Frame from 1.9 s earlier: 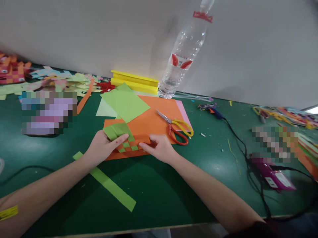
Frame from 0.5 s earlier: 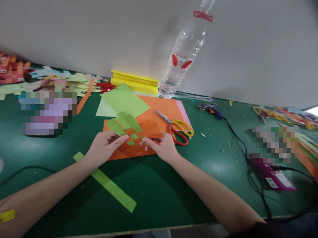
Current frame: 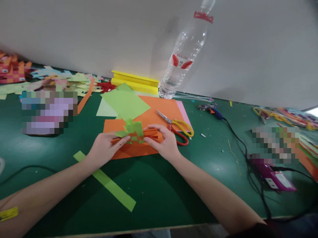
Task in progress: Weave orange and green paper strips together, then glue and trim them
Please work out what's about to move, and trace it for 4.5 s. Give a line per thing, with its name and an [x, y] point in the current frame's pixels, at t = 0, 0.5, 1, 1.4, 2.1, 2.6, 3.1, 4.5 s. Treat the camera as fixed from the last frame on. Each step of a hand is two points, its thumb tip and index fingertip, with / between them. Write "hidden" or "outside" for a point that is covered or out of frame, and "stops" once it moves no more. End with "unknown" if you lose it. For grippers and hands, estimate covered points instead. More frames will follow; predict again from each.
orange and green woven paper strips: [135, 134] [135, 137] [135, 136] [135, 137] [138, 146] [137, 155] [136, 155] [138, 151]
left hand: [130, 138]/[130, 140] [131, 139]/[132, 138] [131, 140]/[132, 141] [133, 143]/[134, 139] [132, 141]/[131, 135] [135, 146]/[138, 139] [136, 149]/[138, 140] [132, 140]/[135, 135]
right hand: [145, 138]/[147, 127] [143, 141]/[144, 140] [142, 140]/[143, 136] [143, 140]/[143, 136] [143, 139]/[144, 131] [144, 137]/[142, 141] [144, 137]/[141, 138] [145, 134]/[144, 134]

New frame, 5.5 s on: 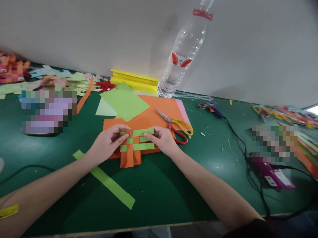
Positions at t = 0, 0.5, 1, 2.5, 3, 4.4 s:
orange and green woven paper strips: [134, 144] [135, 146] [135, 146] [134, 155] stops
left hand: [129, 135]/[129, 132] [129, 137]/[132, 133] [130, 137]/[132, 135] [133, 143]/[134, 140] [133, 142]/[134, 144] [134, 144]/[133, 147]
right hand: [144, 134]/[145, 135] [144, 134]/[144, 136] [145, 134]/[144, 135] [140, 142]/[138, 141] stops

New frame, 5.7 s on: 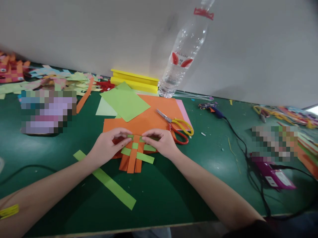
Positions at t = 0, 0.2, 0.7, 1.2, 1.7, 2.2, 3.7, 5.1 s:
orange and green woven paper strips: [135, 150] [133, 153] [132, 156] [132, 147] [130, 139] [130, 141] [132, 144] [134, 150]
left hand: [131, 140]/[130, 136] [133, 142]/[131, 136] [133, 143]/[135, 142] [129, 137]/[130, 136] [123, 130]/[124, 127] [125, 131]/[125, 130] [127, 134]/[128, 132] [126, 133]/[129, 132]
right hand: [142, 140]/[142, 137] [141, 142]/[140, 140] [139, 145]/[138, 142] [146, 137]/[147, 124] [142, 139]/[142, 140] [142, 138]/[142, 144] [144, 136]/[145, 139] [140, 152]/[134, 139]

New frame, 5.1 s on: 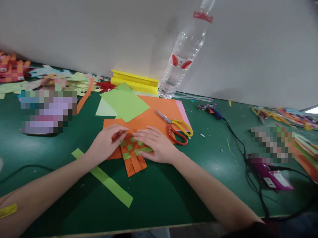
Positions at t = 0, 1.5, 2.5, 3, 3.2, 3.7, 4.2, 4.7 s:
left hand: [126, 134]/[129, 132] [126, 142]/[129, 135] [129, 152]/[132, 137] [129, 151]/[133, 138] [130, 151]/[133, 139] [129, 146]/[131, 137] [130, 147]/[131, 137] [127, 141]/[126, 139]
right hand: [139, 153]/[133, 140] [141, 148]/[138, 137] [142, 146]/[137, 136] [142, 146]/[138, 136] [142, 146]/[138, 137] [139, 154]/[133, 146] [138, 159]/[131, 147] [138, 167]/[131, 151]

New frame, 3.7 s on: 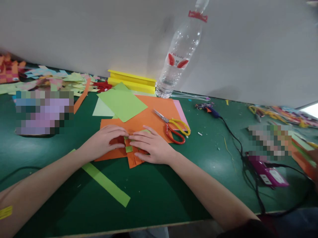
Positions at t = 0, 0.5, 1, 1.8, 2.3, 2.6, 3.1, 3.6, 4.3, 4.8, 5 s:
left hand: [126, 146]/[128, 137] [127, 147]/[128, 137] [124, 140]/[123, 138] [124, 144]/[123, 147] [123, 151]/[124, 146] [124, 151]/[125, 145] [123, 147]/[122, 149] [124, 145]/[123, 149] [125, 147]/[124, 150] [124, 149]/[123, 150] [124, 149]/[125, 148]
right hand: [136, 154]/[129, 145] [135, 158]/[128, 147] [135, 167]/[127, 150] [133, 161]/[129, 136] [131, 158]/[131, 134] [131, 158]/[130, 134] [131, 160]/[127, 140] [132, 160]/[128, 141] [132, 159]/[128, 141] [138, 145]/[133, 133] [145, 133]/[142, 132]

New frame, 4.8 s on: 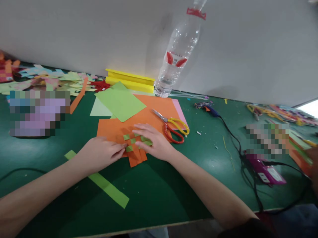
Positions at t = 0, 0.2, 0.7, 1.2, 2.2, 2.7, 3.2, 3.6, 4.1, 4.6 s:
left hand: [122, 149]/[122, 150] [122, 149]/[124, 148] [122, 147]/[124, 147] [127, 154]/[123, 146] [129, 156]/[123, 145] [127, 152]/[123, 145] stops
right hand: [136, 145]/[131, 133] [143, 133]/[141, 132] [146, 150]/[149, 141] [147, 148]/[150, 142] [133, 153]/[127, 135] [143, 151]/[136, 136] [144, 149]/[138, 136] [144, 147]/[138, 136] [143, 141]/[138, 131] [140, 137]/[135, 132]

